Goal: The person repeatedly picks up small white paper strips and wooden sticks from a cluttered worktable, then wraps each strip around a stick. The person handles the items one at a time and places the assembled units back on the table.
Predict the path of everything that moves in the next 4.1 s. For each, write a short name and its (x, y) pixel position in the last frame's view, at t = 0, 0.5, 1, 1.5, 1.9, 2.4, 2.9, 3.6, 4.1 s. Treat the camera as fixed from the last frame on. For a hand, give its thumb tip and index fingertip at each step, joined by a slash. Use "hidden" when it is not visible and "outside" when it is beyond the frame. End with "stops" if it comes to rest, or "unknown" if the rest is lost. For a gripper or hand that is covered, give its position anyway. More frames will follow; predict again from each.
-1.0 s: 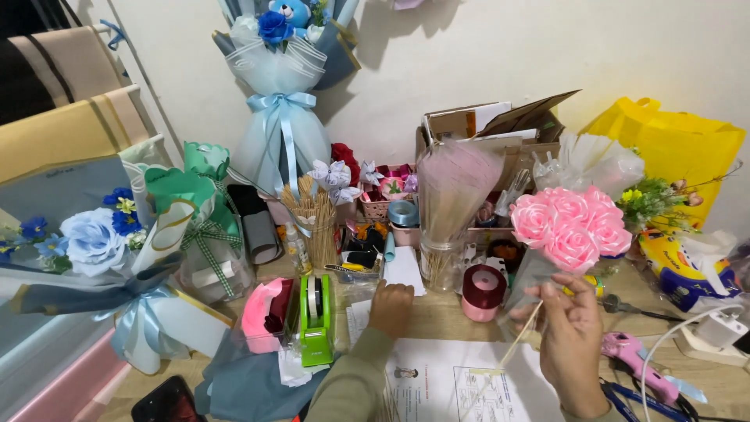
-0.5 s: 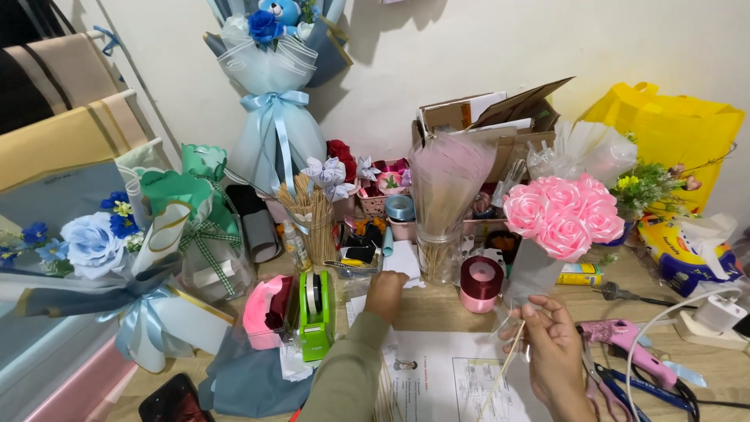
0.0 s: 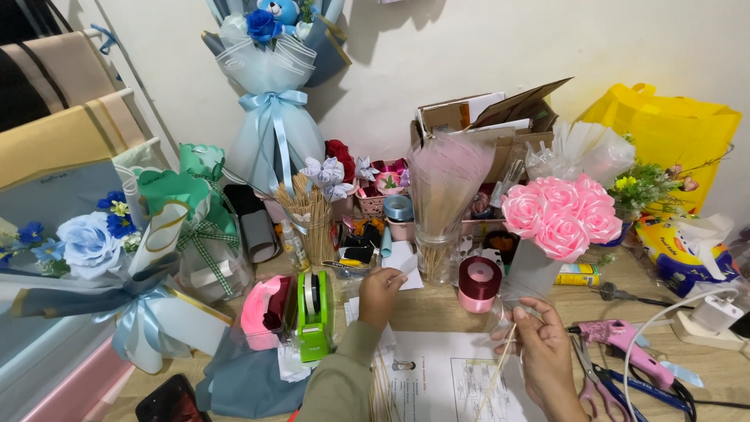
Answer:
white paper strip with printed lines: (403, 265) (450, 308) (468, 309) (473, 324) (516, 290) (475, 320) (457, 329) (461, 356) (463, 361)
wooden stick with clear sleeve: (498, 369) (468, 375) (471, 370) (480, 382) (464, 396) (458, 402) (457, 405) (459, 405) (463, 409)
left hand: (403, 277)/(404, 275) (446, 334)/(445, 319) (468, 373)/(439, 338) (457, 347)/(468, 347) (458, 360)/(459, 342) (460, 363)/(462, 362) (457, 353)/(464, 360) (450, 350)/(448, 372) (456, 354)/(467, 345)
right hand: (518, 312)/(521, 302) (482, 321)/(475, 314) (482, 322)/(477, 308) (486, 335)/(483, 318) (521, 311)/(563, 250) (482, 325)/(482, 265) (477, 313)/(464, 294) (467, 343)/(461, 335) (465, 367)/(473, 361)

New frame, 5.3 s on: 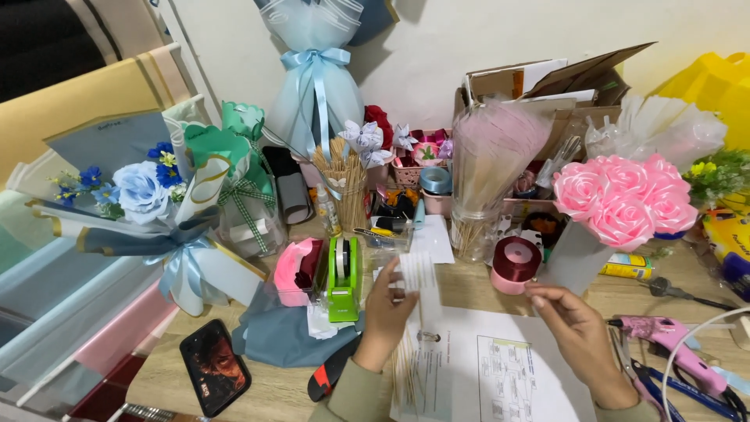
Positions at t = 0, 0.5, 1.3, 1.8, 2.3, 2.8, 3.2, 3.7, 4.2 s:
white paper strip with printed lines: (420, 287) (404, 286) (387, 286) stops
wooden stick with clear sleeve: (421, 322) (408, 327) hidden hidden hidden hidden hidden (403, 314) (403, 314)
white paper strip: (434, 239) (434, 239) (434, 239) (434, 239) (431, 238) (432, 239) (442, 246) (487, 293) (489, 289)
wooden stick with clear sleeve: hidden hidden (493, 210) (503, 194) (518, 312) (521, 351) (516, 347) (495, 357) (495, 359)
left hand: (416, 294)/(398, 258) (407, 283)/(402, 255) (435, 265)/(435, 254) (432, 262)/(433, 264) (418, 262)/(423, 272) (441, 264)/(436, 265) (442, 275)/(438, 263) (477, 325)/(482, 321) (483, 310)/(460, 296)
right hand: (537, 303)/(526, 292) (512, 282)/(510, 261) (516, 175)/(523, 176) (536, 155)/(541, 156) (575, 268)/(579, 267) (575, 303)/(572, 301) (553, 303)/(549, 301) (501, 320)/(495, 313) (499, 322)/(496, 310)

